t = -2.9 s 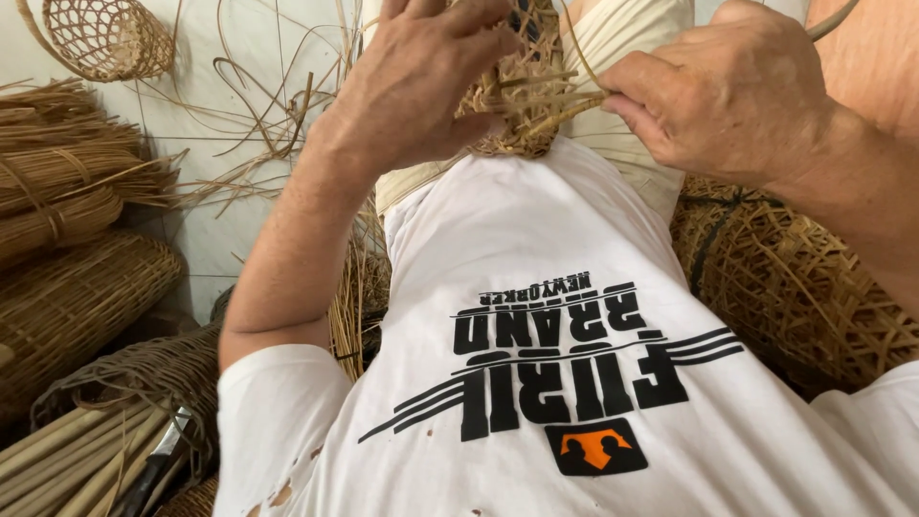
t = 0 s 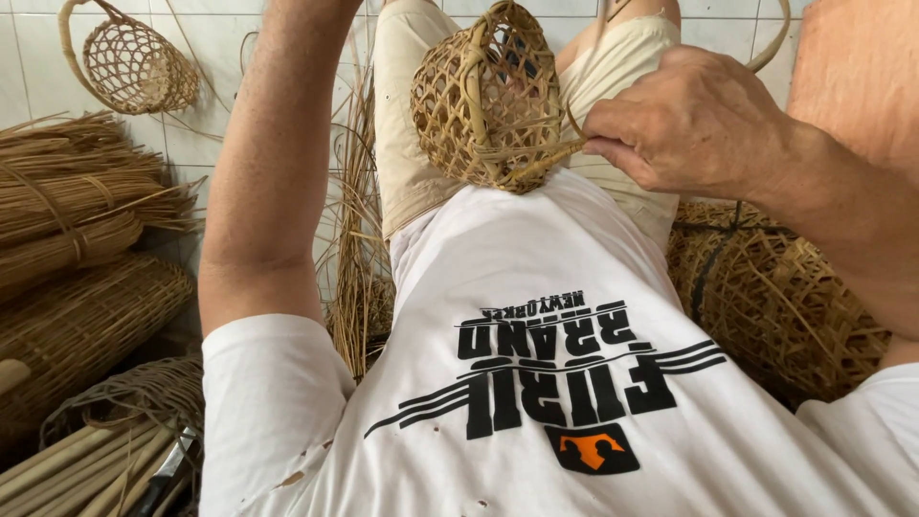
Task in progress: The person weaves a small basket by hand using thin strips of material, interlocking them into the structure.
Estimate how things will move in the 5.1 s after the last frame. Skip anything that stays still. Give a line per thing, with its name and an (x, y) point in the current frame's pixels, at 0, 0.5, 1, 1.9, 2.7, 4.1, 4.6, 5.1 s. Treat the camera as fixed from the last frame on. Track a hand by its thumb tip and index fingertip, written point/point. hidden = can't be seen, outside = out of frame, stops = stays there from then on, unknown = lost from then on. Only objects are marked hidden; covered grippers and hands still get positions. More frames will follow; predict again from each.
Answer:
small unfinished woven basket: (488, 103) (506, 105) (511, 109) (517, 110) stops
long thin weaving strip: (592, 50) outside outside outside (533, 10) (491, 106) (463, 98) (456, 81)
right hand: (589, 141)/(617, 137) (599, 128)/(612, 134) (598, 139)/(613, 134) (608, 135)/(622, 137) (610, 135)/(630, 135) (619, 129)/(631, 128) stops

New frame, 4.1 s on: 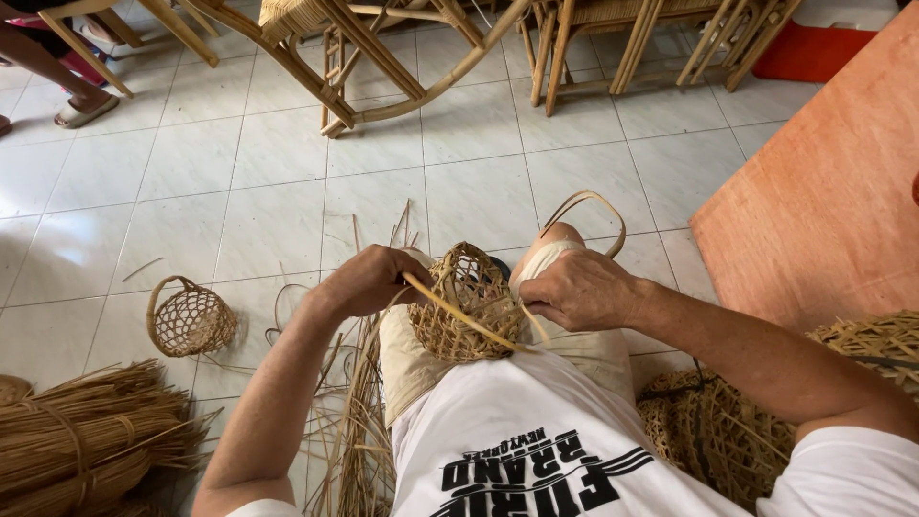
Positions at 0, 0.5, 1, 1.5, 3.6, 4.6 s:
small unfinished woven basket: (465, 304) (463, 305) (464, 304) (465, 305) (443, 335) (428, 340)
long thin weaving strip: (445, 304) (426, 302) (421, 293) (415, 295) (436, 306) (410, 304)
left hand: (419, 294)/(431, 286) (404, 306)/(417, 291) (407, 269)/(415, 262) (406, 276)/(414, 262) (502, 328)/(506, 329) (488, 341)/(484, 341)
right hand: (532, 307)/(539, 305) (531, 305)/(540, 304) (532, 304)/(542, 304) (530, 305)/(540, 303) (508, 329)/(523, 320) (507, 328)/(505, 329)

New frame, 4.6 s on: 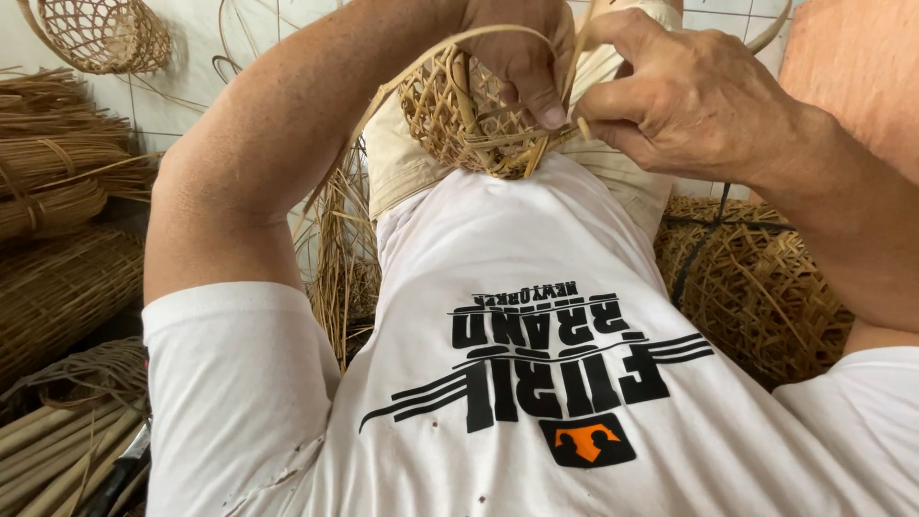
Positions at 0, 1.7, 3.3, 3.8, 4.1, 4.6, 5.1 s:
small unfinished woven basket: (474, 108) (480, 95) outside (468, 58) outside (580, 19) (579, 33)
long thin weaving strip: (452, 40) (354, 130) (235, 171) (263, 177) (412, 97) (415, 85) (484, 83)
left hand: (560, 126)/(549, 124) (408, 113)/(437, 94) outside outside (126, 305)/(211, 291) (314, 178)/(320, 141) (436, 80)/(433, 87)
right hand: (597, 112)/(597, 113) (584, 121)/(589, 120) outside/(703, 0) (652, 22)/(645, 18) outside/(725, 11) (718, 33)/(723, 28) (738, 49)/(743, 47)

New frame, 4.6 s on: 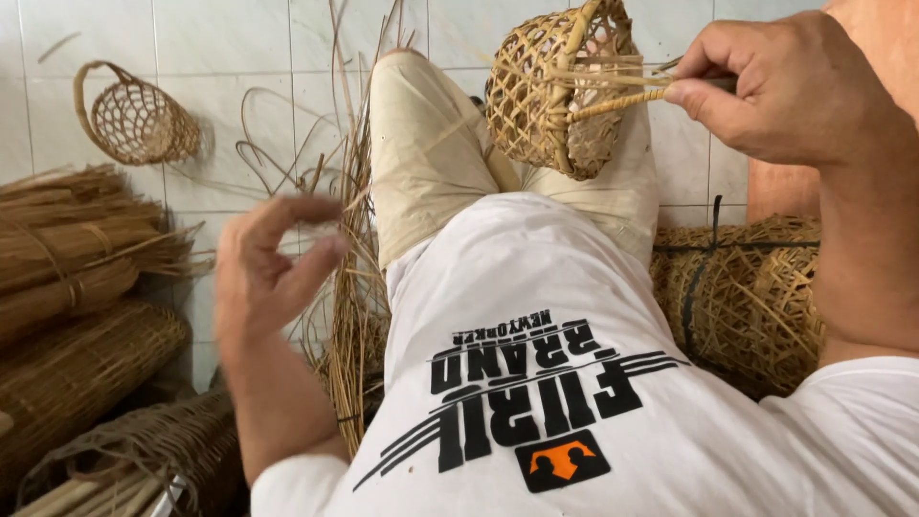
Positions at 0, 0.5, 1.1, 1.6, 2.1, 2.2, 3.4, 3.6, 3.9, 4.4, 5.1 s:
small unfinished woven basket: (560, 89) (561, 100) (531, 117) (519, 116) (506, 118) (504, 113) (494, 106) (492, 107) (494, 112) (490, 110) (503, 124)
long thin weaving strip: (424, 155) (483, 147) (564, 109) (557, 125) (536, 133) (523, 128) (575, 130) (571, 144) (581, 147) (576, 147) (537, 151)
left hand: (341, 238)/(345, 208) (441, 148)/(439, 154) (516, 148)/(508, 105) (506, 171)/(494, 180) (509, 219)/(504, 209) (480, 133)/(475, 141) (564, 118)/(570, 121) (563, 152)/(580, 136) (576, 150)/(584, 142) (559, 143)/(569, 142) (501, 196)/(494, 157)
right hand: (679, 90)/(683, 86) (699, 101)/(704, 99) (648, 128)/(658, 125) (612, 142)/(629, 139) (596, 140)/(613, 136) (592, 143)/(613, 136) (596, 152)/(616, 138) (594, 154)/(618, 145) (609, 156)/(624, 144) (599, 152)/(625, 144) (601, 151)/(611, 141)

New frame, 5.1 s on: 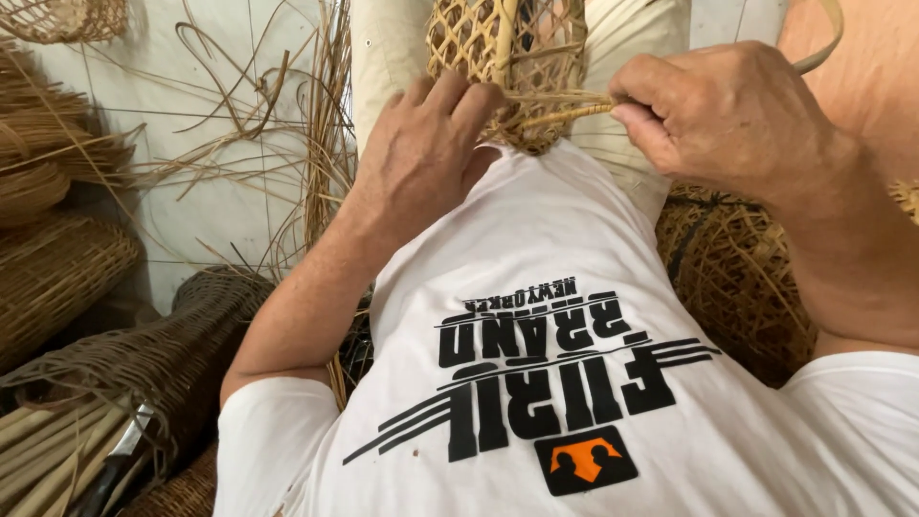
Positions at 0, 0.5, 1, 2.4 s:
long thin weaving strip: (546, 101) (545, 131) (607, 158) (508, 181)
left hand: (496, 152)/(493, 104) (599, 209)/(564, 206) (622, 266)/(628, 251) (602, 136)/(583, 141)
right hand: (620, 107)/(635, 97) (615, 111)/(622, 101) (622, 113)/(594, 95) (655, 127)/(643, 135)

